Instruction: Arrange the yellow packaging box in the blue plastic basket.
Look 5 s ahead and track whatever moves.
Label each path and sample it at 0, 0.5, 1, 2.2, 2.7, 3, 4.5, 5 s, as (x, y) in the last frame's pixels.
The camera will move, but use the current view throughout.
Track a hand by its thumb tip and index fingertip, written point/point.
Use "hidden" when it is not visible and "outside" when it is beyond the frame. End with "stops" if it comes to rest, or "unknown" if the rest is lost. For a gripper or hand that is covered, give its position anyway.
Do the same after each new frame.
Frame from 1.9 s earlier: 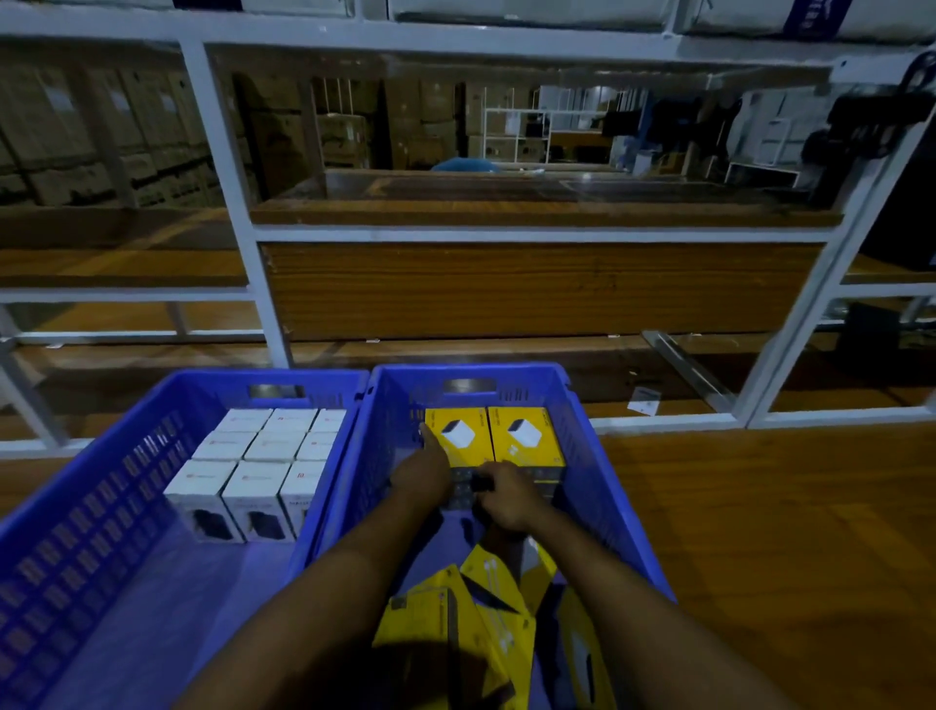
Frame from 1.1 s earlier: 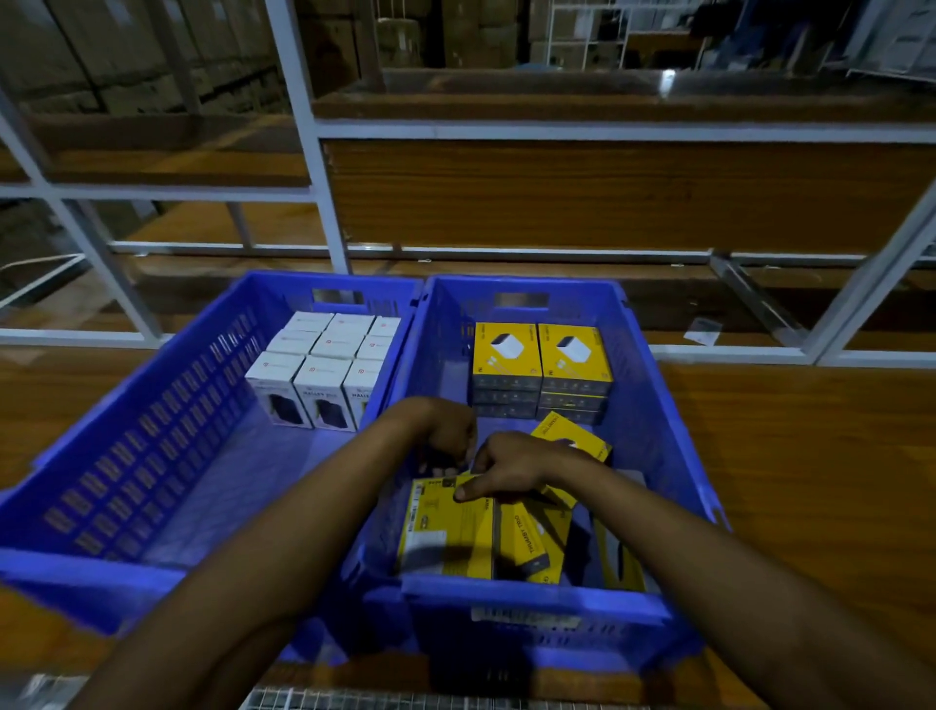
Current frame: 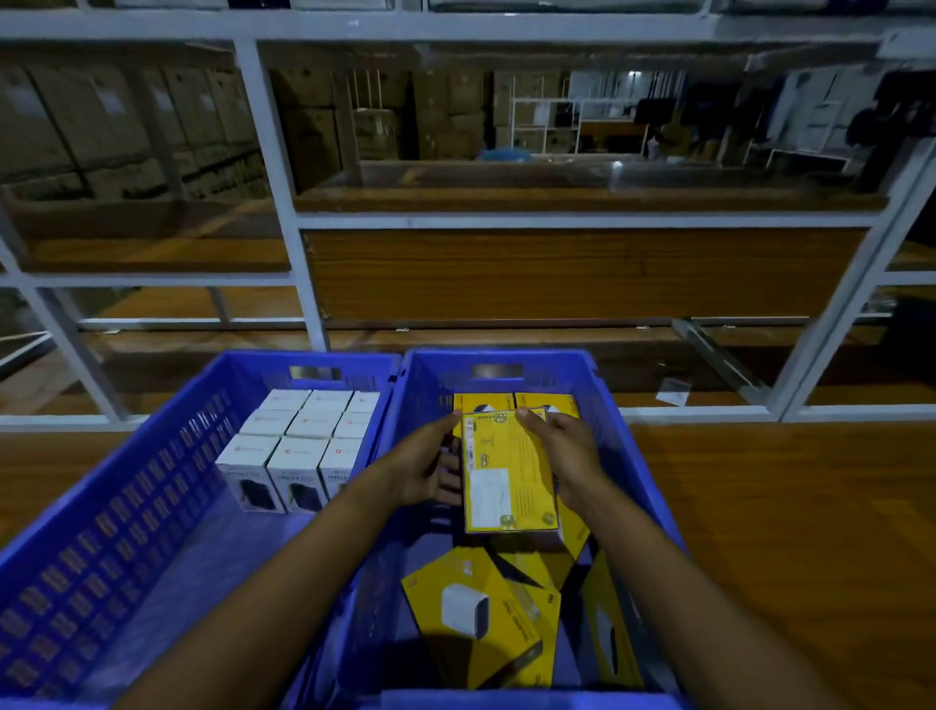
yellow packaging box: (507, 473) (496, 420) (502, 431) (518, 423) (495, 388) (489, 393) (556, 393) (554, 394)
left hand: (464, 411)/(474, 449) (486, 409)/(503, 421) (472, 391)/(498, 409) (487, 399)/(491, 396) (455, 389)/(466, 386) (470, 425)/(486, 406) (529, 441)/(533, 427) (528, 444)/(532, 420)
right hand: (515, 410)/(520, 432) (516, 396)/(507, 386) (533, 397)/(539, 394) (558, 385)/(555, 390) (507, 412)/(503, 408) (488, 419)/(502, 390) (563, 435)/(561, 432) (563, 432)/(559, 430)

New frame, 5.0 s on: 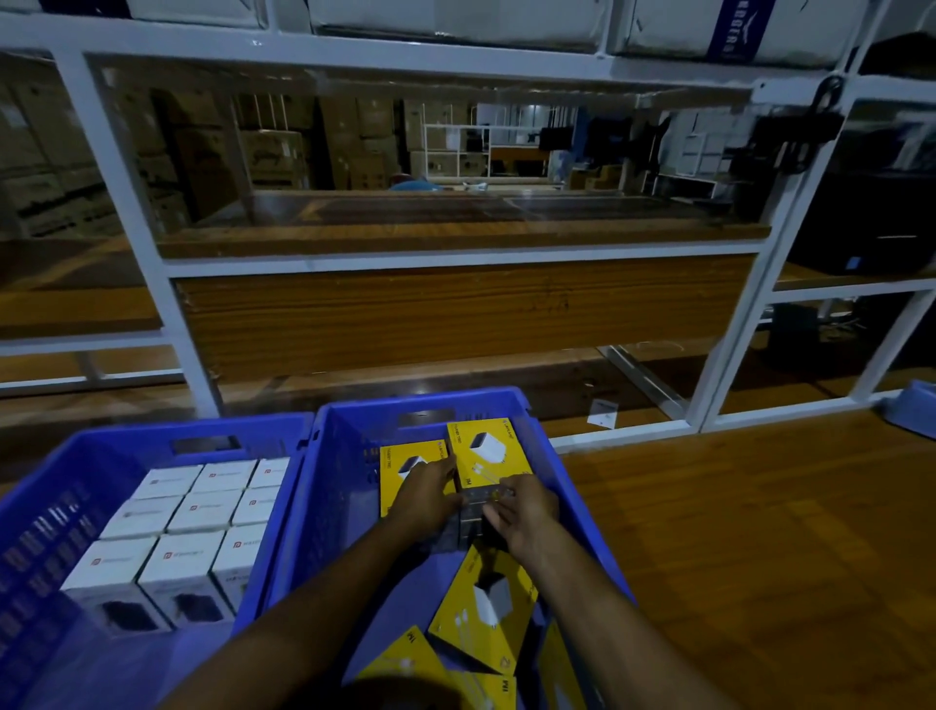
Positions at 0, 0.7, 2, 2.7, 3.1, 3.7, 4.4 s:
yellow packaging box: (486, 608) (486, 608) (451, 533) (465, 496) (465, 481) (444, 453) (417, 459)
left hand: (465, 500)/(468, 471) (455, 560)/(443, 562) (440, 474)/(424, 464) (453, 451)/(449, 468) (426, 432)/(446, 452) (415, 438)/(413, 421) (400, 444)/(415, 450)
right hand: (501, 485)/(497, 481) (501, 499)/(492, 505) (469, 480)/(476, 489) (497, 467)/(489, 480) (502, 440)/(500, 433) (462, 464)/(460, 446) (422, 512)/(418, 450)

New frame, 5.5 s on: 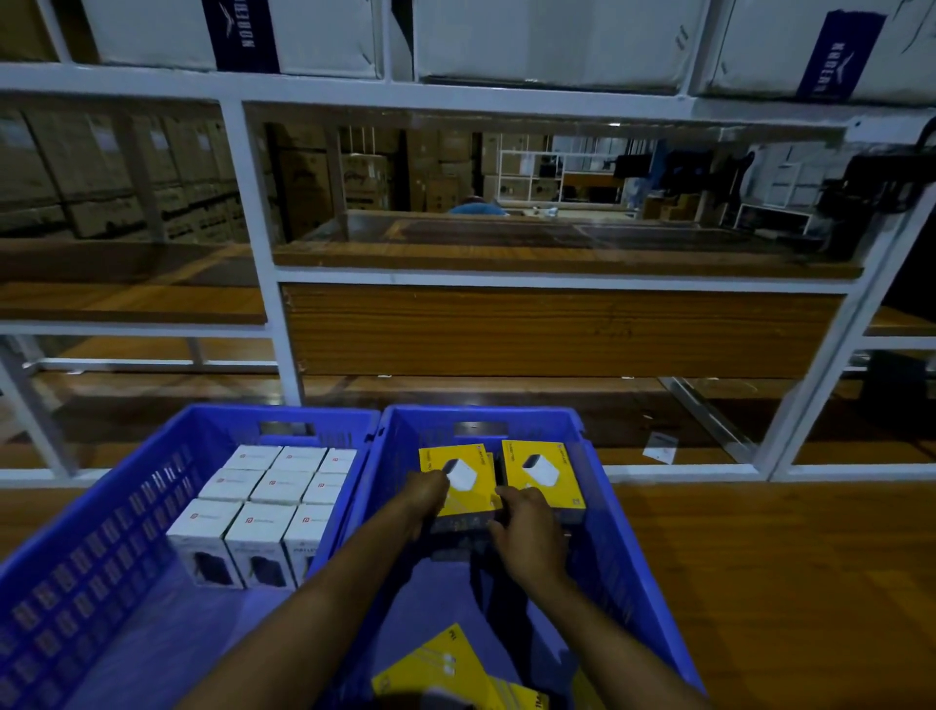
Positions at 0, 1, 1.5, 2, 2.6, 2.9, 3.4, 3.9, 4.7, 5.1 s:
yellow packaging box: (459, 482) (471, 466) stops
yellow packaging box: (439, 675) (439, 675) (439, 675) (439, 675) (457, 683) (466, 604) (496, 516) (467, 470) (463, 467) (497, 459)
left hand: (434, 495)/(426, 491) (452, 528)/(441, 509) (449, 516)/(441, 505) (438, 604)/(435, 566) (433, 601)/(420, 599) (440, 513)/(433, 533) (463, 500)/(466, 497) (432, 472)/(450, 465) (447, 486)/(454, 461) (458, 465)/(448, 436)
right hand: (489, 518)/(497, 484) (531, 505)/(522, 502) (525, 521)/(518, 516) (462, 621)/(480, 620) (440, 649)/(447, 599) (462, 559)/(463, 531) (519, 480)/(524, 460) (481, 492)/(485, 462) (466, 501)/(474, 452) (523, 477)/(510, 470)

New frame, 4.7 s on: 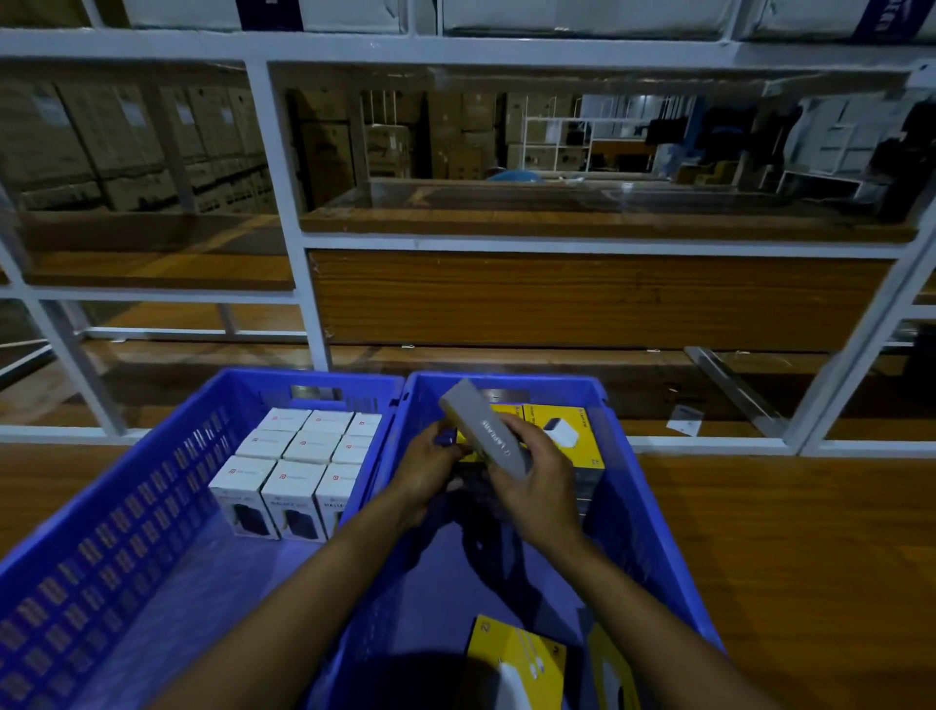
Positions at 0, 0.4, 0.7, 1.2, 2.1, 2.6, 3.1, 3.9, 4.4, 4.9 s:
yellow packaging box: (486, 429) (519, 422) (525, 438) (539, 443) (524, 541) (536, 456) (549, 535) (552, 560) (566, 566) (574, 577)
left hand: (470, 447)/(476, 424) (481, 426)/(471, 399) (528, 458)/(506, 408) (538, 467)/(525, 416) (498, 500)/(505, 492) (488, 451)/(493, 464) (512, 528)/(524, 537) (519, 571)/(521, 569) (523, 577)/(522, 560) (475, 613)/(470, 607)
right hand: (489, 461)/(497, 414) (545, 440)/(532, 432) (540, 456)/(513, 448) (540, 446)/(507, 454) (538, 477)/(557, 440) (568, 438)/(568, 450) (549, 490)/(564, 486) (576, 605)/(557, 547) (555, 568)/(562, 542) (508, 629)/(520, 614)

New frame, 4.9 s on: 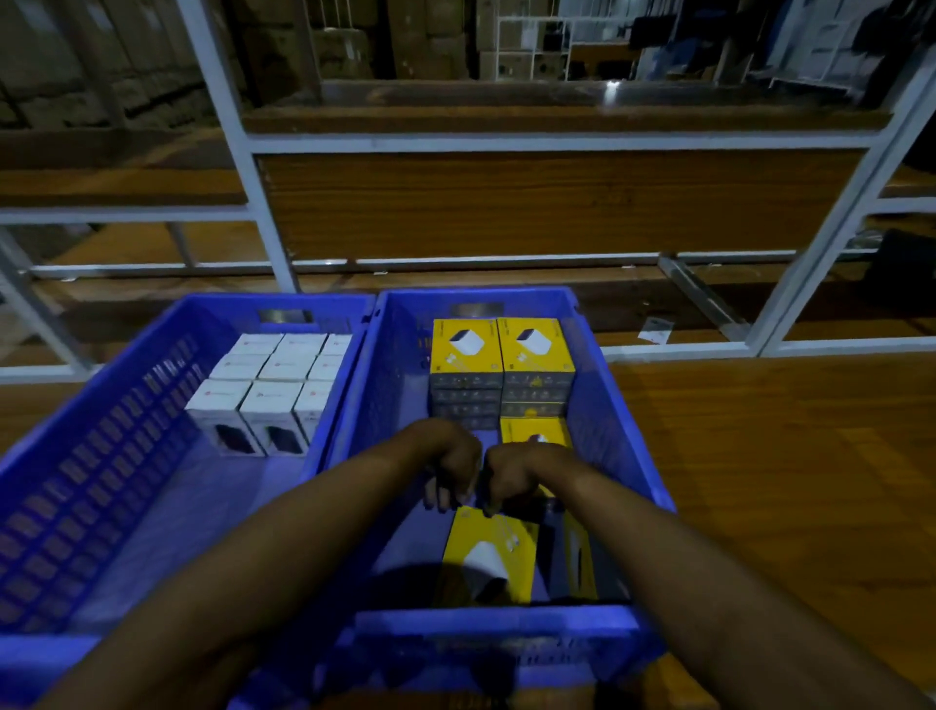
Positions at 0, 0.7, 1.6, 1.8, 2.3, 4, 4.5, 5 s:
yellow packaging box: (490, 558) (468, 496) (481, 329) (496, 374) (499, 381) (457, 452) stops
left hand: (456, 504)/(451, 501) (466, 441)/(469, 436) (446, 326)/(411, 304) (463, 338)/(427, 287) (487, 372)/(485, 365) unknown
right hand: (486, 514)/(496, 501) (477, 466)/(490, 458) (500, 339)/(503, 333) (505, 351)/(521, 321) (537, 316)/(538, 323) (497, 508)/(506, 457) (534, 488)/(539, 458) (544, 506)/(548, 460)

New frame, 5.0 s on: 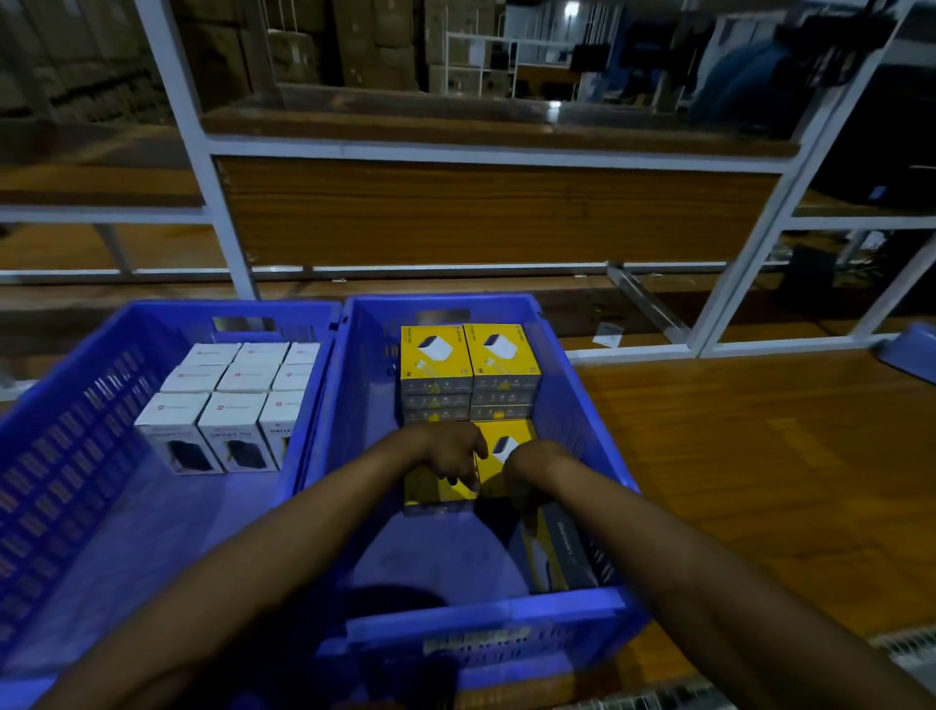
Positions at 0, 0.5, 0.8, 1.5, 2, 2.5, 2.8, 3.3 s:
yellow packaging box: (556, 545) (487, 463) (497, 385) (466, 335) (481, 344) (492, 408) (516, 435) (511, 425)
left hand: (477, 493)/(481, 454) (460, 380)/(457, 410) (472, 393)/(465, 397) (418, 333)/(424, 332) (422, 325)/(439, 335) (466, 400)/(464, 419) (480, 439)/(468, 455) (490, 500)/(473, 479)
right hand: (518, 504)/(519, 460) (482, 422)/(484, 418) (511, 359)/(505, 355) (479, 384)/(493, 359) (503, 351)/(489, 362) (514, 403)/(513, 412) (511, 440)/(515, 436) (521, 458)/(519, 420)

